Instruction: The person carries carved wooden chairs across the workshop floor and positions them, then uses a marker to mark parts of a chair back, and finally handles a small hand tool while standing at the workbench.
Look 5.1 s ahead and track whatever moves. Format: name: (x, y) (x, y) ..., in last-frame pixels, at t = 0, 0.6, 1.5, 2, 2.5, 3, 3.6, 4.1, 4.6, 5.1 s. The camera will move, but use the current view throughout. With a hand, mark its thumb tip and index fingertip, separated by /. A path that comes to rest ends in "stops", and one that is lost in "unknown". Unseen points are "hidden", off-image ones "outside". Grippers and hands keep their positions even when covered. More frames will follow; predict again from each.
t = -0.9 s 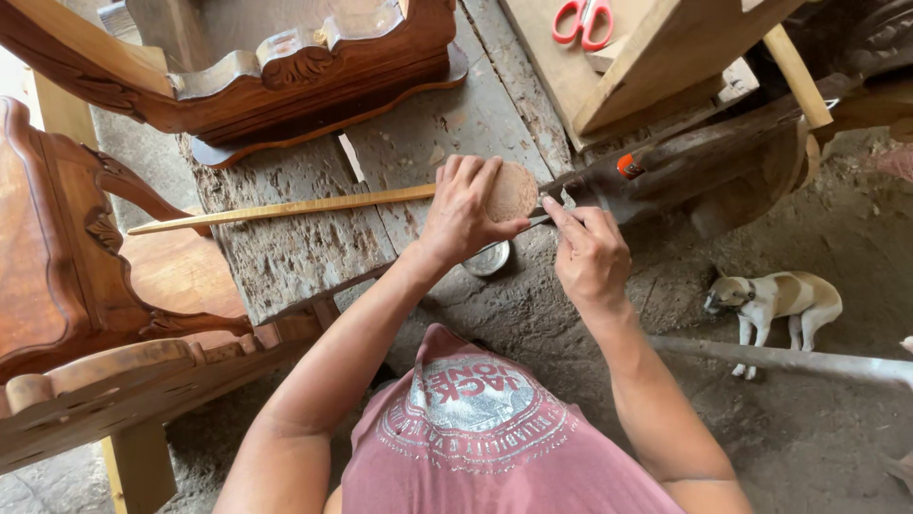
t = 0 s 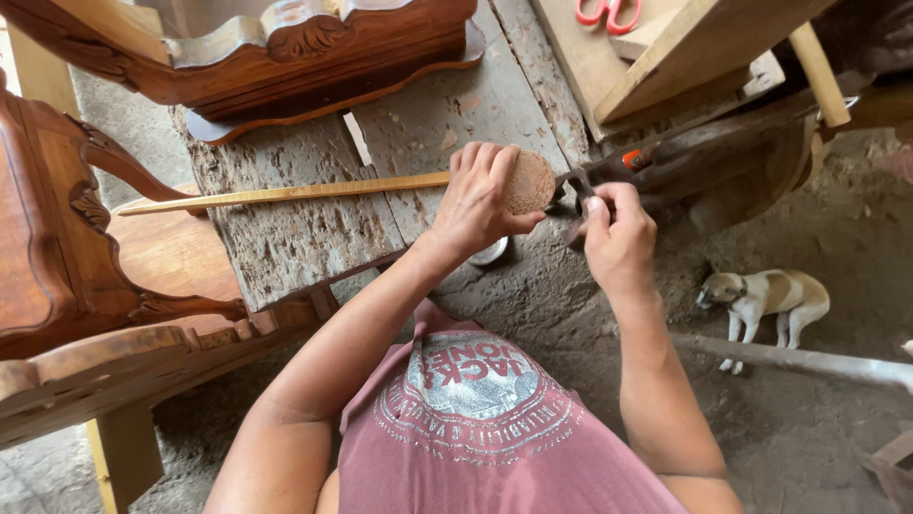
small dark metal hand tool: (581, 210) (561, 198) (577, 217) (568, 238) (514, 244) (535, 259) (521, 287) (516, 280) (508, 252) (404, 287)
left hand: (537, 222)/(515, 147) (542, 221)/(516, 147) (537, 189)/(496, 118) (536, 250)/(519, 219) (489, 223)/(489, 232) (507, 239)/(503, 219) (484, 232)/(491, 247) (489, 244)/(490, 239) (467, 238)/(483, 228) (358, 286)/(369, 287)
right hand: (589, 201)/(587, 189) (567, 178)/(572, 184) (581, 211)/(574, 209) (561, 242)/(567, 223) (513, 250)/(521, 230) (539, 228)/(517, 237) (520, 263)/(507, 273) (516, 256)/(503, 264) (502, 260)/(506, 246) (405, 300)/(391, 276)

